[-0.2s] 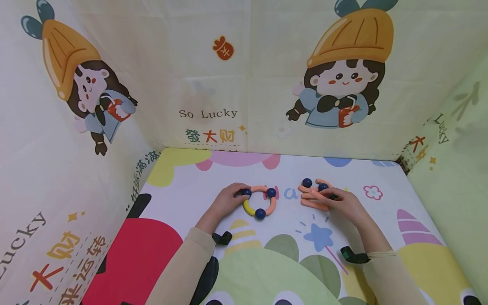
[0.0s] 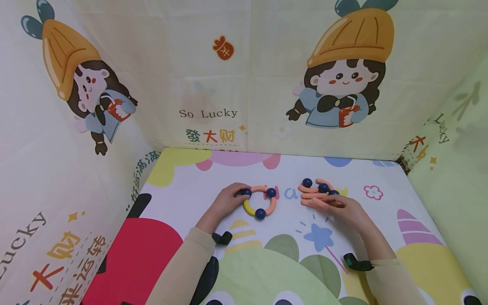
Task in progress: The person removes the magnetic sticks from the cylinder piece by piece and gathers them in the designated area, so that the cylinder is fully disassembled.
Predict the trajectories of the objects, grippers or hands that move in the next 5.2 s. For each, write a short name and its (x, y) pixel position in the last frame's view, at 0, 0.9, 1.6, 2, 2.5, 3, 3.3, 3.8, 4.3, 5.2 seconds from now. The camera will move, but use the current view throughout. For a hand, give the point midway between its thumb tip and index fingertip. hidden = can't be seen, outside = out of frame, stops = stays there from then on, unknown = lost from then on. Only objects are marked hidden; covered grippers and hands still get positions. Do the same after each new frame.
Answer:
straight peach magnetic stick: (321, 202) (323, 213) stops
left hand: (250, 193) (250, 193) (250, 193) (250, 193) (250, 193) (250, 193) (250, 192) (249, 192) (250, 193) (251, 209)
right hand: (322, 202) (324, 211) (304, 207) (279, 209) (258, 214) stops

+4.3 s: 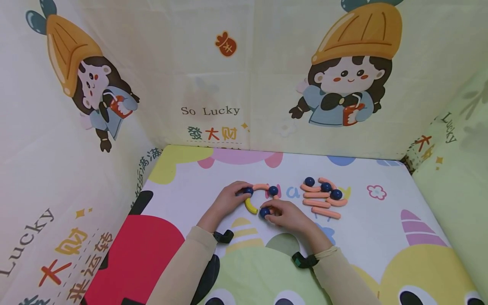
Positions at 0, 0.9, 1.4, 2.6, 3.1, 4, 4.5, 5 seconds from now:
curved yellow magnetic stick: (249, 207) (251, 206) (250, 208) (230, 193) (223, 184) stops
left hand: (252, 191) (253, 207) (253, 212) (233, 197) (226, 187) (228, 184) (246, 190) (252, 193)

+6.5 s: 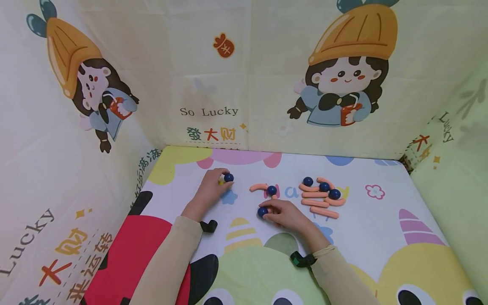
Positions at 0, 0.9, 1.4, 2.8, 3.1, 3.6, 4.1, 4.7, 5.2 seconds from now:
curved peach magnetic stick: (258, 186) (258, 186) (258, 186) (261, 186) (261, 186) (256, 184) (240, 186) (224, 189) (222, 190)
left hand: (230, 179) (224, 176) (235, 175) (268, 188) (268, 187) (261, 184) (242, 188) (227, 191) (225, 191)

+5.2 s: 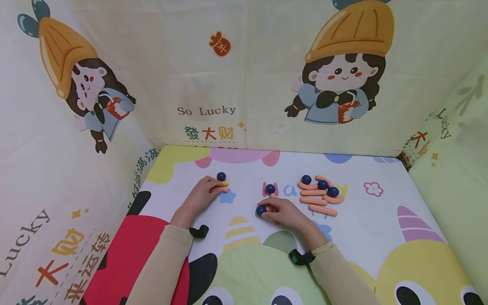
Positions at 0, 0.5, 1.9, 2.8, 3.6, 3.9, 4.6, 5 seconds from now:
dark blue magnetic ball: (271, 189) (271, 189) (270, 189) (266, 188) (243, 187) (231, 191) (223, 193) (223, 194)
curved peach magnetic stick: hidden hidden (271, 205) (270, 205) (270, 203) (270, 202) (264, 196) (259, 197)
left hand: (223, 190) (227, 188) (271, 190) (271, 191) (245, 189) (233, 192) (225, 194) (225, 195)

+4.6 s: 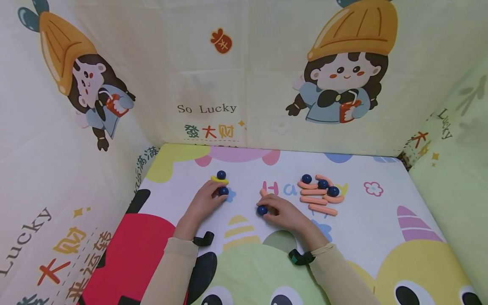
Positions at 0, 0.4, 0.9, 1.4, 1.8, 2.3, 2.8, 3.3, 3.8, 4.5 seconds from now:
curved peach magnetic stick: (265, 195) (260, 196) (256, 197) stops
left hand: (226, 192) (226, 194) (226, 194) (226, 194) (229, 193) (245, 198) (229, 193) (235, 192) (254, 195) (255, 199)

